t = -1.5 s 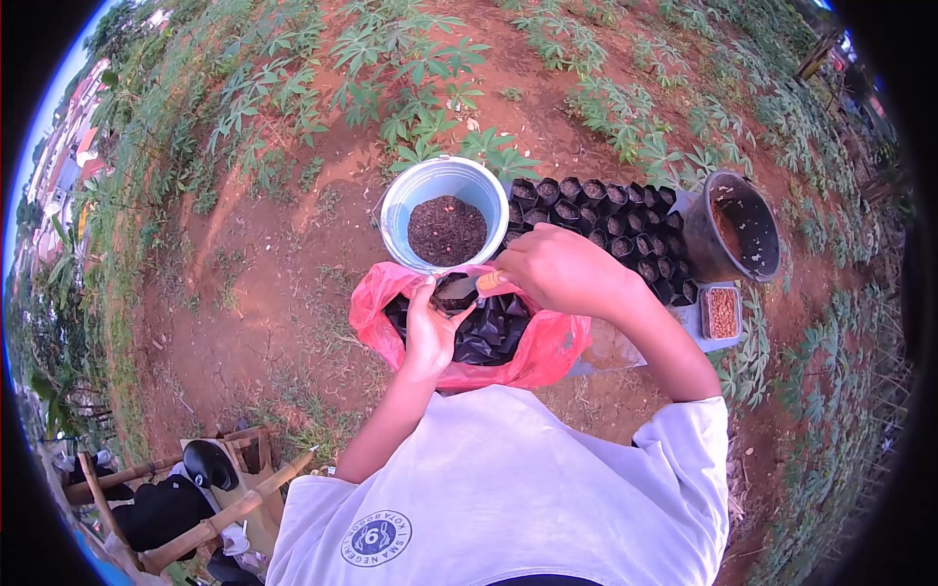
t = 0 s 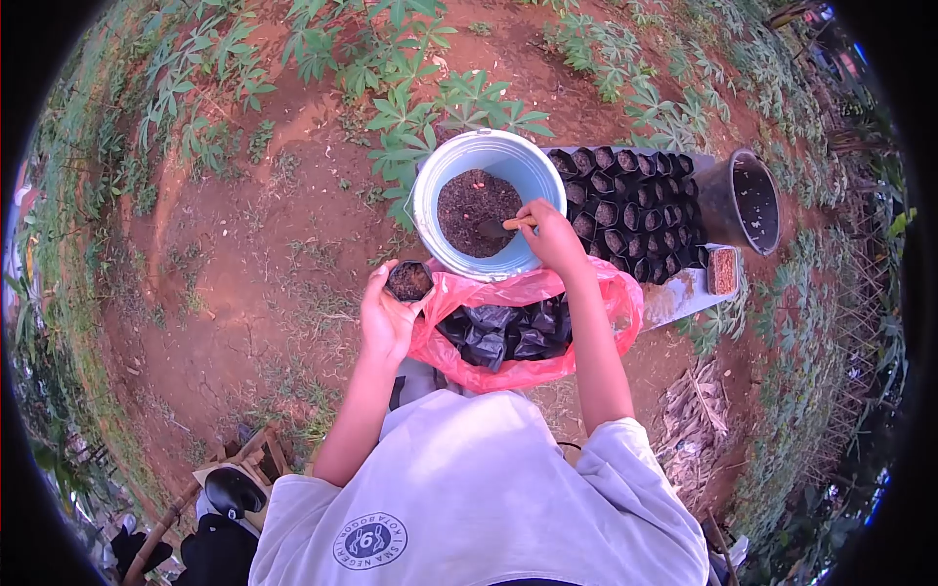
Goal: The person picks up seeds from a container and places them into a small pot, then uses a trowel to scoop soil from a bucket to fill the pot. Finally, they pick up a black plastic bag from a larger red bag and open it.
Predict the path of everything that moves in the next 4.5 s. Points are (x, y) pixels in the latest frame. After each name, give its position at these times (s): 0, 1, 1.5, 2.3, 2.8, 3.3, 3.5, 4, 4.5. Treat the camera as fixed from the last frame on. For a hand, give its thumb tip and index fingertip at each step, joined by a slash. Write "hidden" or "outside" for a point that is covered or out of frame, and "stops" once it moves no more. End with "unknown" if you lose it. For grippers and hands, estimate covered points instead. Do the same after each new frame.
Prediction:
small black plastic seedling pot: (409, 281) (405, 272) (401, 274) (406, 297) (442, 308) (514, 319) (530, 324) (537, 333) (501, 319)
small wooden-handled trowel: (507, 226) (494, 221) (487, 224) (486, 219) (528, 215) (594, 282) (599, 299) (612, 335) (583, 310)
left hand: (381, 269)/(395, 261) (378, 258)/(393, 252) (374, 261)/(388, 253) (376, 290)/(389, 279) (413, 300)/(425, 290) (490, 311)/(499, 298) (511, 315)/(517, 305) (519, 322)/(529, 310) (476, 309)/(486, 298)
right hand: (526, 225)/(526, 217) (514, 212)/(514, 207) (511, 211)/(512, 207) (513, 202)/(512, 201) (561, 200)/(558, 198) (631, 262)/(628, 260) (634, 281)/(632, 277) (643, 322)/(643, 311) (625, 306)/(626, 291)

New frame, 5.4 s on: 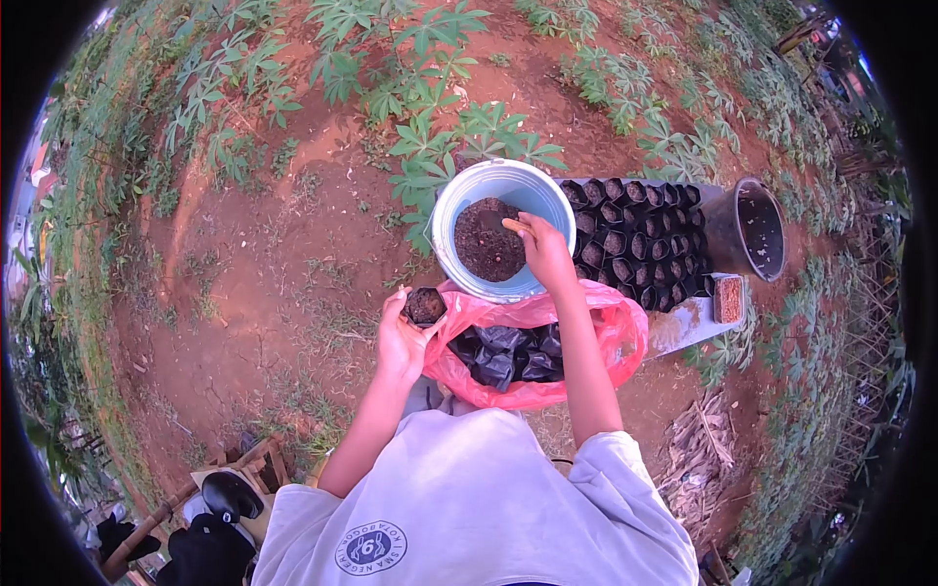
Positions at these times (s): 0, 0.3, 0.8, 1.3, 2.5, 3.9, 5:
small black plastic seedling pot: (425, 306) (410, 298) (411, 291) (396, 285) (400, 283) (495, 316) (518, 319)
small wooden-handled trowel: (507, 223) (496, 223) (510, 234) (511, 230) (495, 245) (562, 304) (586, 319)
left hand: (399, 294)/(410, 288) (385, 287)/(395, 281) (387, 277)/(400, 273) (373, 271)/(387, 267) (377, 270)/(390, 267) (473, 302)/(480, 294) (494, 308)/(506, 299)
right hand: (526, 230)/(523, 216) (513, 233)/(514, 218) (526, 242)/(524, 232) (531, 236)/(529, 230) (527, 241)/(518, 240) (609, 287)/(596, 289) (614, 312)/(619, 305)

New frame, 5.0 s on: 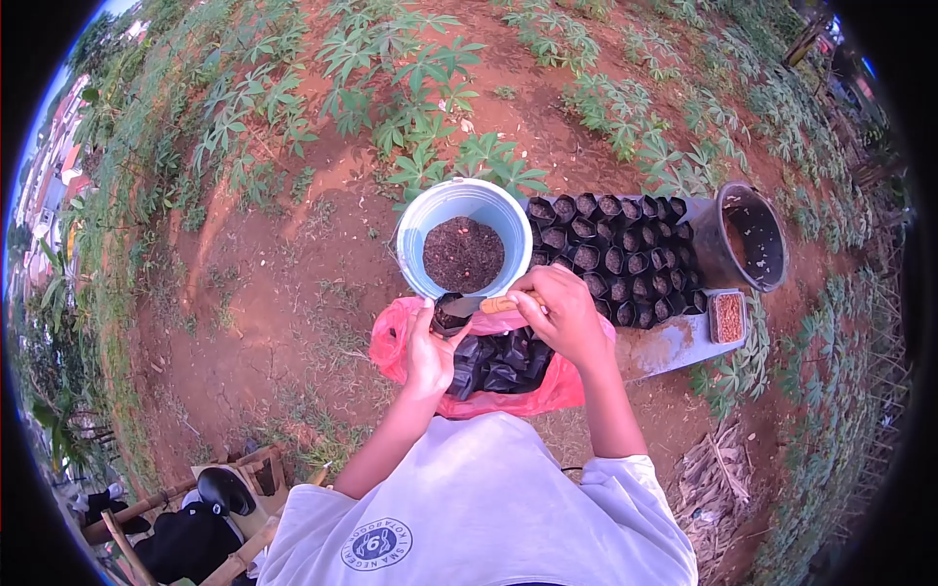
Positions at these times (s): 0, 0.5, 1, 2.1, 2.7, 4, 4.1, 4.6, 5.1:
small black plastic seedling pot: (450, 316) (389, 308) (358, 284) (363, 259) (355, 268) (406, 306) (420, 309) (459, 329) (461, 333)
small wooden-handled trowel: (484, 305) (478, 266) (454, 233) (454, 233) (464, 251) (480, 242) (483, 249) (494, 293) (495, 309)
left hand: (425, 304)/(440, 298) (367, 300)/(374, 300) (339, 275)/(349, 272) (344, 247)/(357, 248) (338, 257)/(348, 259) (382, 294)/(396, 293) (395, 296)/(408, 295) (436, 314)/(449, 309) (437, 319)/(452, 313)
right hand: (513, 299)/(521, 293) (506, 258)/(512, 256) (470, 230)/(479, 227) (475, 223)/(480, 220) (481, 223)/(486, 224) (514, 201)/(511, 210) (521, 206)/(517, 214) (527, 258)/(530, 256) (532, 292)/(531, 275)

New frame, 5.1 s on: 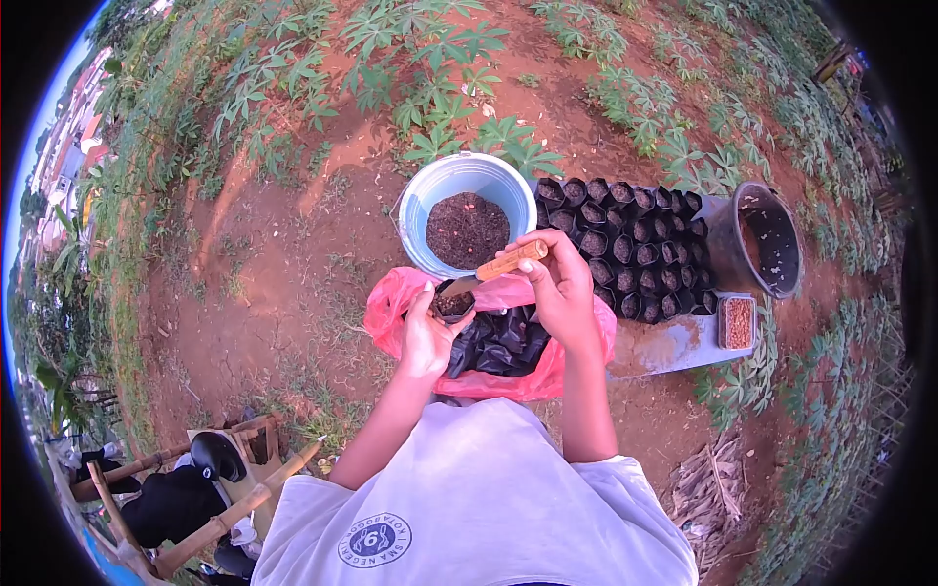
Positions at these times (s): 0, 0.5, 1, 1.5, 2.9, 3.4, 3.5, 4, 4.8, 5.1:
small black plastic seedling pot: (451, 303) (420, 290) (373, 262) (361, 245) (359, 242) (358, 259) (359, 262) (375, 277) (461, 309) (471, 312)
small wooden-handled trowel: (481, 274) (492, 241) (466, 214) (466, 215) (462, 227) (460, 226) (460, 227) (472, 220) (519, 287) (524, 297)
left hand: (427, 287)/(444, 282) (395, 276)/(409, 271) (352, 248)/(367, 247) (341, 229)/(358, 233) (338, 223)/(356, 229) (336, 242)/(354, 245) (335, 246)/(354, 249) (349, 258)/(371, 263) (442, 291)/(453, 295) (454, 295)/(459, 298)
right hand: (522, 260)/(522, 242) (527, 229)/(537, 217) (489, 216)/(496, 207) (482, 216)/(491, 210) (481, 212)/(485, 208) (478, 205)/(482, 206) (480, 206)/(483, 206) (501, 200)/(499, 202) (555, 266)/(559, 264) (551, 289)/(560, 282)

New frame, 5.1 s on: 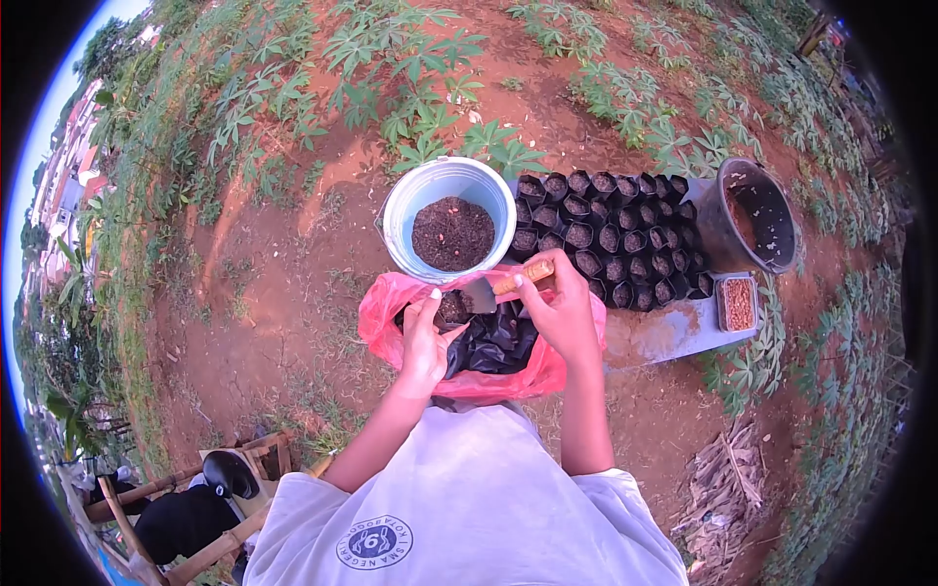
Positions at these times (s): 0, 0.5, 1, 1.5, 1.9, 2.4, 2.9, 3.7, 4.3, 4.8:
small black plastic seedling pot: (451, 309) (440, 299) (392, 280) (364, 264) (367, 249) (377, 256) (379, 267) (374, 272) (367, 261) (368, 259)
small wooden-handled trowel: (495, 287) (471, 278) (453, 236) (438, 235) (444, 232) (449, 224) (451, 225) (450, 235) (451, 237) (450, 221)
left hand: (433, 294)/(439, 297) (416, 286)/(426, 288) (372, 270)/(382, 271) (348, 253)/(354, 259) (352, 237)/(355, 244) (363, 243)/(367, 247) (363, 254)/(368, 259) (358, 261)/(364, 264) (351, 249)/(355, 256) (351, 246)/(356, 253)
right hand: (521, 277)/(531, 270) (494, 285)/(502, 269) (474, 244)/(475, 222) (445, 240)/(446, 231) (453, 239)/(451, 226) (460, 224)/(461, 216) (462, 220)/(465, 211) (460, 219)/(463, 215) (466, 207)/(469, 210) (474, 193)/(474, 196)

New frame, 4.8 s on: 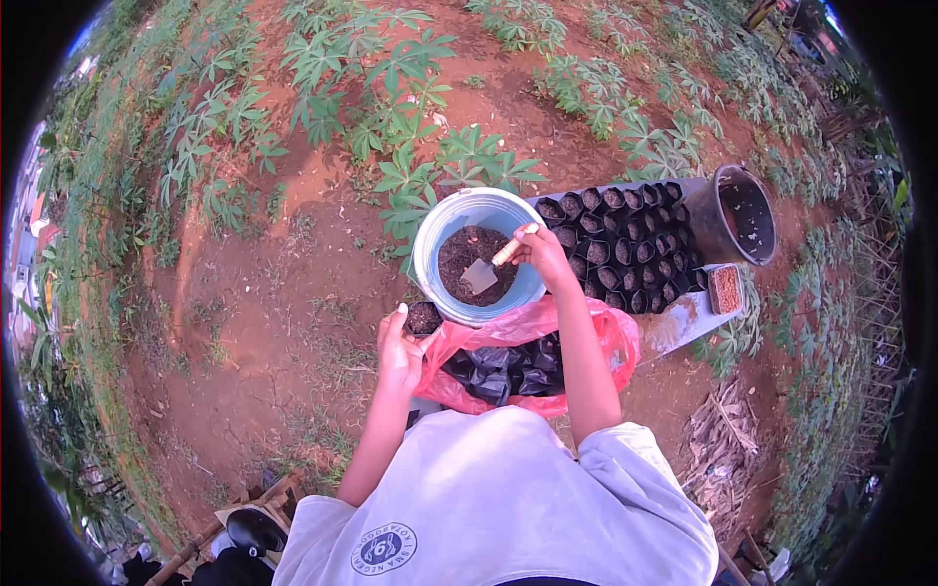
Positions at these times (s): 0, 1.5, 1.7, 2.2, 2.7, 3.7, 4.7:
small black plastic seedling pot: (422, 318) (481, 342) (481, 337) (465, 320) (445, 308) (411, 304) (414, 303)
small wooden-handled trowel: (494, 262) (524, 332) (521, 330) (494, 316) (496, 273) (488, 258) (486, 272)
left hand: (401, 307)/(405, 312) (459, 328)/(466, 332) (456, 323)/(469, 325) (443, 309)/(444, 309) (427, 300)/(427, 298) (393, 297)/(396, 294) (396, 297)/(399, 295)
right hand: (518, 232)/(515, 233) (552, 332)/(549, 311) (548, 331)/(547, 311) (524, 332)/(516, 309) (521, 279)/(525, 260) (500, 250)/(500, 244) (499, 241)/(498, 242)

